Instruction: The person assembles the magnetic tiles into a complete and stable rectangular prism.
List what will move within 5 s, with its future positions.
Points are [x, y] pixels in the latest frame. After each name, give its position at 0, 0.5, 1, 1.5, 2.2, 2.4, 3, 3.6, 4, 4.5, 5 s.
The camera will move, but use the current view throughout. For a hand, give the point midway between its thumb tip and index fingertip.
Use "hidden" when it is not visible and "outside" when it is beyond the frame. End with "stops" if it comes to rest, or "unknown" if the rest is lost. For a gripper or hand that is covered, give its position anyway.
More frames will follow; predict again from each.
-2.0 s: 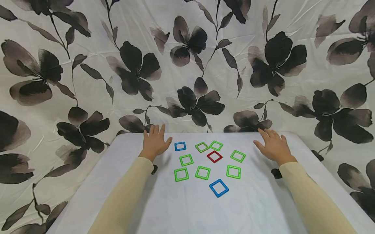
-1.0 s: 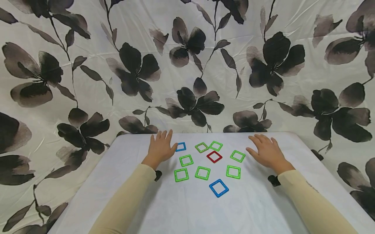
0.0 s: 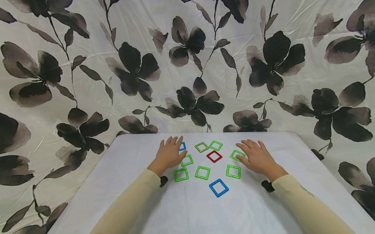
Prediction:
blue square magnetic tile: [219, 189] [219, 189] [219, 189] [219, 189] [219, 189] [219, 189] [219, 189] [218, 188] [218, 187] [217, 184] [216, 181]
left hand: [179, 144] [183, 148] [187, 152] [192, 157] [197, 165] [198, 167] [201, 170] [203, 172] [202, 174] [201, 175] [200, 177]
right hand: [230, 150] [224, 155] [221, 160] [217, 166] [211, 174] [210, 177] [210, 182] [211, 186] [209, 186] [208, 184] [207, 181]

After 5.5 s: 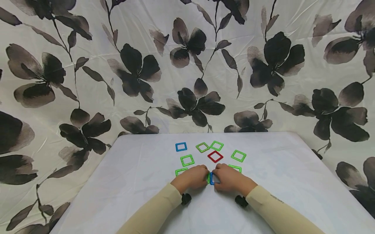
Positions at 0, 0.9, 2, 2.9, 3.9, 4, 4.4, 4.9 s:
green square magnetic tile: [182, 174] [182, 174] [182, 174] [182, 174] [185, 173] [185, 173] [187, 171] [189, 170]
left hand: [202, 179] [205, 178] [202, 174] [183, 172] [184, 173] [184, 172] [185, 169] [187, 170]

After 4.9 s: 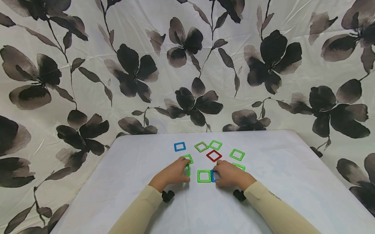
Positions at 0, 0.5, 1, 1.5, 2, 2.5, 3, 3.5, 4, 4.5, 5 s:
green square magnetic tile: [187, 170] [190, 170] [191, 170] [195, 172] [196, 173] [195, 173] [196, 172] stops
left hand: [185, 169] [188, 170] [189, 169] [190, 168] [190, 168] [191, 169] [194, 166] [195, 165] stops
right hand: [209, 176] [209, 176] [209, 177] [209, 176] [209, 176] [209, 176] [209, 175] [209, 175] [210, 174] [220, 169] [227, 171]

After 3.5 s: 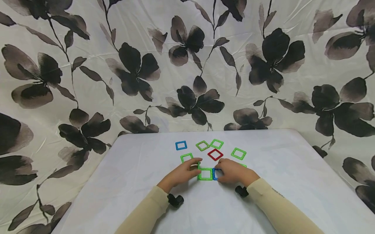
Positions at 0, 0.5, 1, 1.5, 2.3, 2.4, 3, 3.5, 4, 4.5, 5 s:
green square magnetic tile: [239, 168] [239, 168] [239, 168] [239, 168] [238, 168] [238, 169] [238, 162] [236, 163] [230, 168] [222, 170] [215, 175]
right hand: [210, 174] [211, 173] [221, 168] [228, 170] [229, 172] [229, 172] [228, 166] [226, 164] [220, 165] [214, 166] [208, 171]

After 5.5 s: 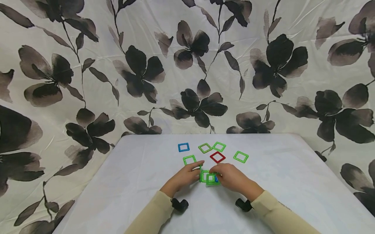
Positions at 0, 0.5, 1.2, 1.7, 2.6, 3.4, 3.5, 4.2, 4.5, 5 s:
right hand: [207, 174] [206, 174] [203, 174] [202, 173] [202, 173] [208, 168] [211, 166] [225, 161] [228, 160] [231, 158]

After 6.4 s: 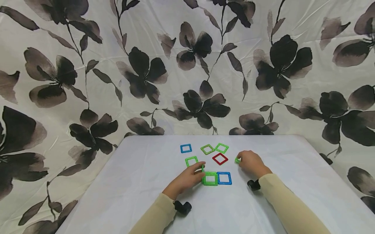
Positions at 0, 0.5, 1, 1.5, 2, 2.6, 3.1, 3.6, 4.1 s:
green square magnetic tile: [242, 160] [243, 160] [243, 158] [237, 160] [232, 163] [230, 173] [230, 179] stops
right hand: [233, 161] [233, 162] [235, 158] [230, 157] [224, 159] [224, 169] [223, 174] stops

